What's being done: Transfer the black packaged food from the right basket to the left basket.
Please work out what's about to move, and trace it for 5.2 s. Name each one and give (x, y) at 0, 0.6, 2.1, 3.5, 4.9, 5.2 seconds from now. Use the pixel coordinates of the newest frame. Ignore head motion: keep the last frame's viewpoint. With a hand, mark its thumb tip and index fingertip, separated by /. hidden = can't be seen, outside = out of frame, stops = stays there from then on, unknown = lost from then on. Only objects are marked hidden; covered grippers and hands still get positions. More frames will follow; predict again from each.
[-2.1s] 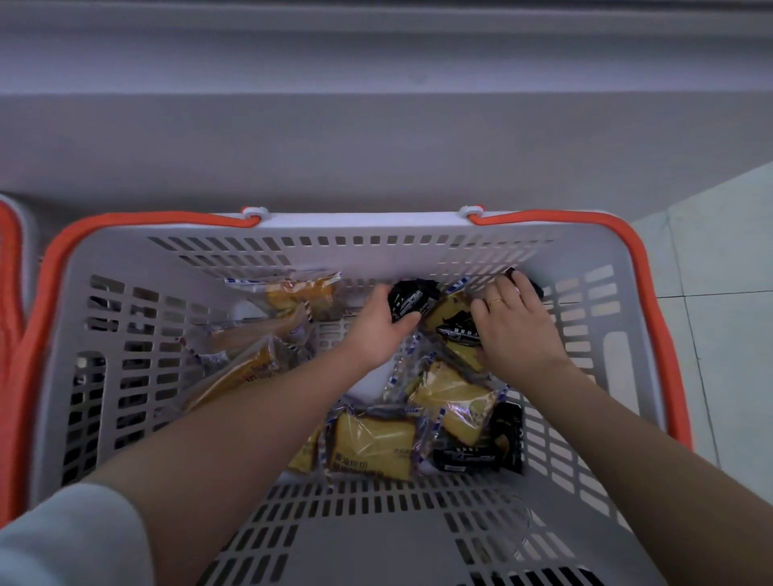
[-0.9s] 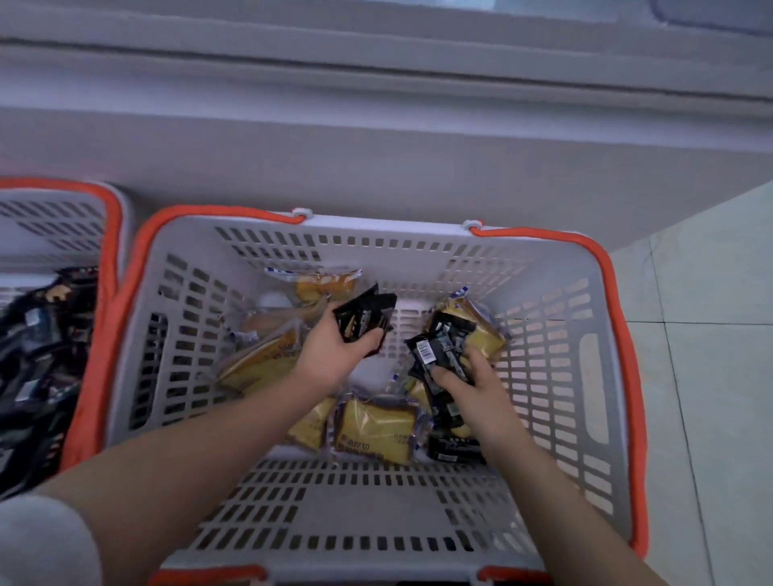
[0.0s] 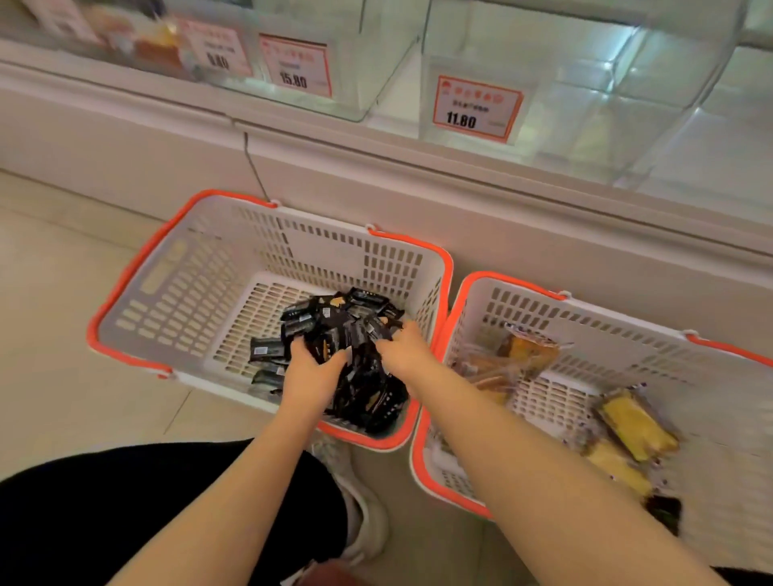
black snack packet: (608, 530) (608, 530) (608, 530) (608, 530) (533, 380) (412, 338)
black snack packet: (663, 512) (663, 512) (663, 512) hidden (607, 413) (477, 322)
yellow toast packet: (548, 480) (548, 480) (548, 480) (542, 455) (557, 457) (557, 457)
yellow toast packet: (636, 424) (636, 424) (569, 401) (548, 392) stops
left hand: (346, 348)/(316, 336) (490, 399)/(504, 374) (565, 400)/(556, 380) (562, 481)/(589, 454) (529, 373)/(532, 369) (404, 339)/(408, 331)
right hand: (375, 341)/(395, 324) (561, 421)/(551, 421) (640, 451)/(645, 433) (637, 515)/(635, 489) (612, 411)/(612, 404) (483, 323)/(480, 323)

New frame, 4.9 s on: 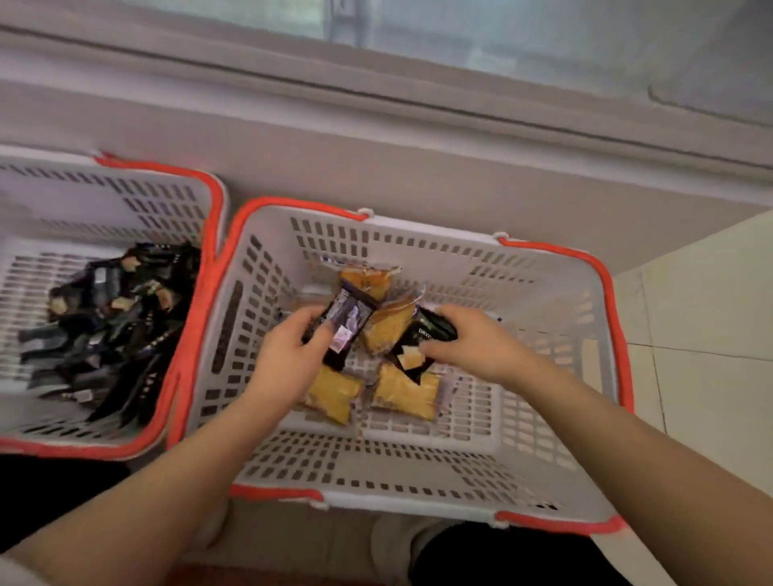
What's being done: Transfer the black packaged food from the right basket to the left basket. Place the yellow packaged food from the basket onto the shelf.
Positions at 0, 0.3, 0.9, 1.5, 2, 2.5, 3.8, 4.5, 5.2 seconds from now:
black snack packet: (343, 323) (126, 313) hidden hidden hidden hidden hidden hidden hidden
black snack packet: (419, 343) (179, 281) hidden hidden hidden hidden hidden hidden hidden
white basket of black packets: (97, 302) (97, 302) (36, 297) outside outside outside stops
left hand: (327, 318)/(336, 311) (117, 315)/(131, 301) (180, 421)/(176, 397) (57, 450)/(70, 424) outside (100, 396)/(139, 358) (280, 309)/(300, 306) outside outside
right hand: (414, 343)/(419, 334) (216, 274)/(215, 274) (183, 335)/(169, 343) (101, 341)/(115, 352) outside/(8, 272) (228, 366)/(211, 364) (359, 300)/(362, 262) outside (653, 77)/(664, 58)

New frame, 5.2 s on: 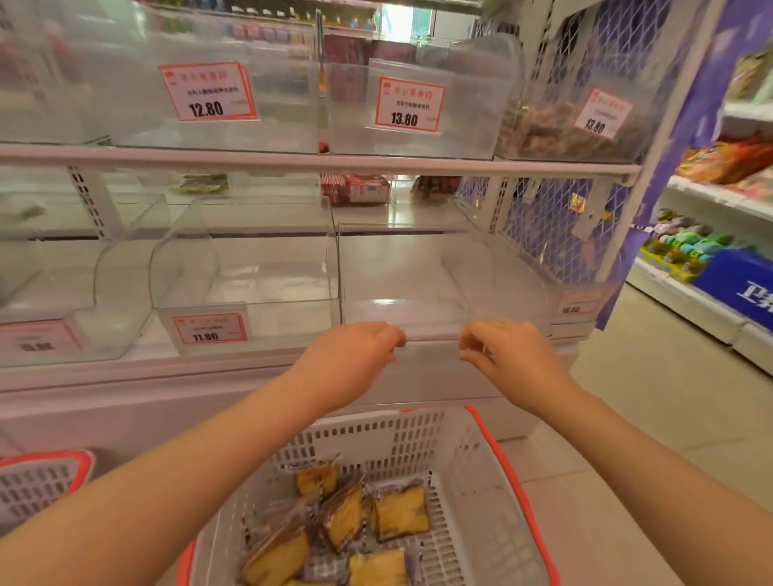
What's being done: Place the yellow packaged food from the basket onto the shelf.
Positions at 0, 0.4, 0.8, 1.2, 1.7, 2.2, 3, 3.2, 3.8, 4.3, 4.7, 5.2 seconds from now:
yellow toast packet: (379, 568) (379, 568) (379, 568) (379, 568) (366, 549) (358, 521) (374, 500) (376, 477) (370, 350) (416, 270) (385, 281) (381, 281)
left hand: (397, 343)/(405, 329) (356, 359)/(375, 341) (311, 531)/(306, 530) outside (312, 550)/(323, 547) (318, 490)/(323, 487) (322, 446)/(326, 466) (315, 429)/(315, 457) (289, 297)/(295, 312) (343, 283)/(339, 278) (347, 344)/(334, 269) (371, 336)/(350, 274)
right hand: (457, 347)/(459, 339) (443, 370)/(435, 361) (394, 538)/(402, 540) (407, 571)/(411, 556) (377, 542)/(382, 551) (397, 529)/(401, 543) (423, 464)/(403, 456) (421, 438)/(409, 432) (395, 362)/(393, 340) (429, 266)/(435, 253) (401, 283)/(405, 272) (408, 261)/(408, 256)

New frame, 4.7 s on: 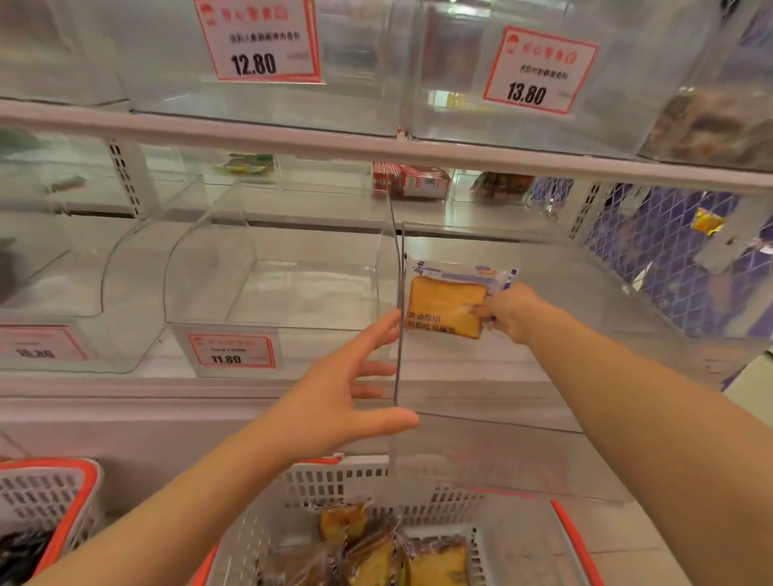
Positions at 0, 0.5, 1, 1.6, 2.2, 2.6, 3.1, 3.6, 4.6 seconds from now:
yellow toast packet: outside outside outside outside outside outside (423, 582) (456, 481) (477, 476)
left hand: (421, 424)/(406, 303) (459, 420)/(431, 316) (339, 538)/(339, 530) outside/(287, 582) (335, 573)/outside (339, 523)/(337, 503) (376, 516)/(362, 543) (366, 464)/(362, 449) (419, 434)/(435, 412)
right hand: (471, 308)/(476, 294) (493, 288)/(490, 281) (423, 548)/(418, 558) outside (388, 578)/(380, 585) outside/(412, 569) (427, 555)/(432, 475) (528, 473)/(517, 447) (575, 420)/(591, 441)

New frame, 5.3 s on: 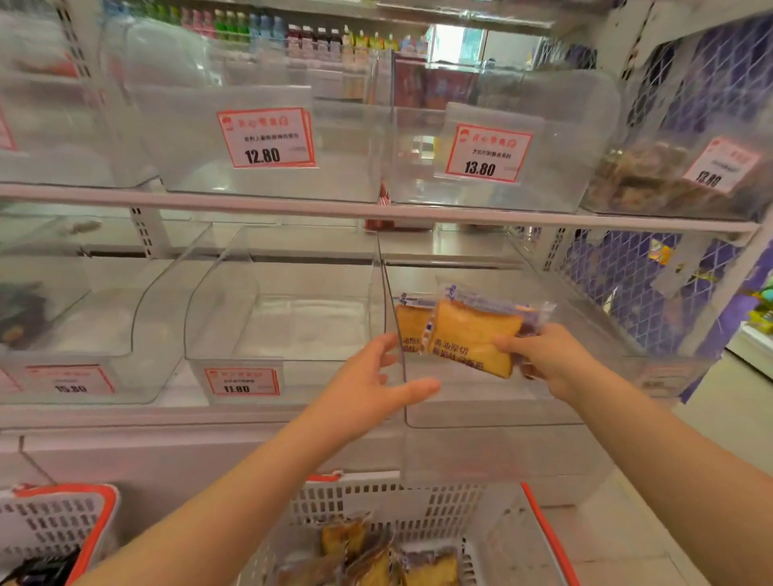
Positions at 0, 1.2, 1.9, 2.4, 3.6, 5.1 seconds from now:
yellow toast packet: (476, 335) (427, 337) stops
yellow toast packet: outside outside outside outside outside (472, 353)
left hand: (440, 384)/(407, 326) (339, 539)/(342, 545) outside outside (378, 572)/outside (446, 412)/(403, 332)
right hand: (491, 345)/(498, 334) (407, 572)/(405, 575) outside outside (534, 558)/(524, 585) (489, 366)/(496, 344)

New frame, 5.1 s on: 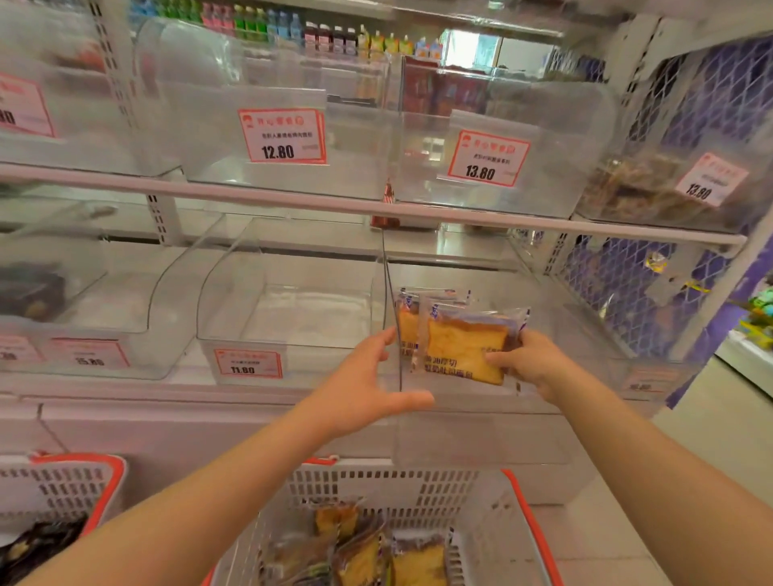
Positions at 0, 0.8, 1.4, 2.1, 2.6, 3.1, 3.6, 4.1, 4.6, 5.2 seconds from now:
yellow toast packet: (466, 348) (430, 350) stops
yellow toast packet: (337, 520) (337, 520) (348, 516) (363, 524) (366, 515) (365, 470) (400, 467) (459, 364) (470, 343) (471, 352)
left hand: (436, 396)/(400, 324) (393, 389)/(394, 366) (341, 519)/(341, 509) (335, 534)/(346, 514) (337, 466)/(328, 479) (340, 517)/(350, 477) (385, 515)/(397, 454) (401, 371)/(411, 345) (401, 298)/(413, 314) (425, 370)/(407, 328)
right hand: (481, 360)/(490, 341) (448, 350)/(447, 344) (416, 552)/(424, 558) (407, 574)/(418, 565) (398, 555)/(387, 529) (389, 542)/(384, 511) (391, 527)/(393, 461) (480, 387)/(483, 351) (498, 337)/(484, 313) (472, 342)/(477, 323)

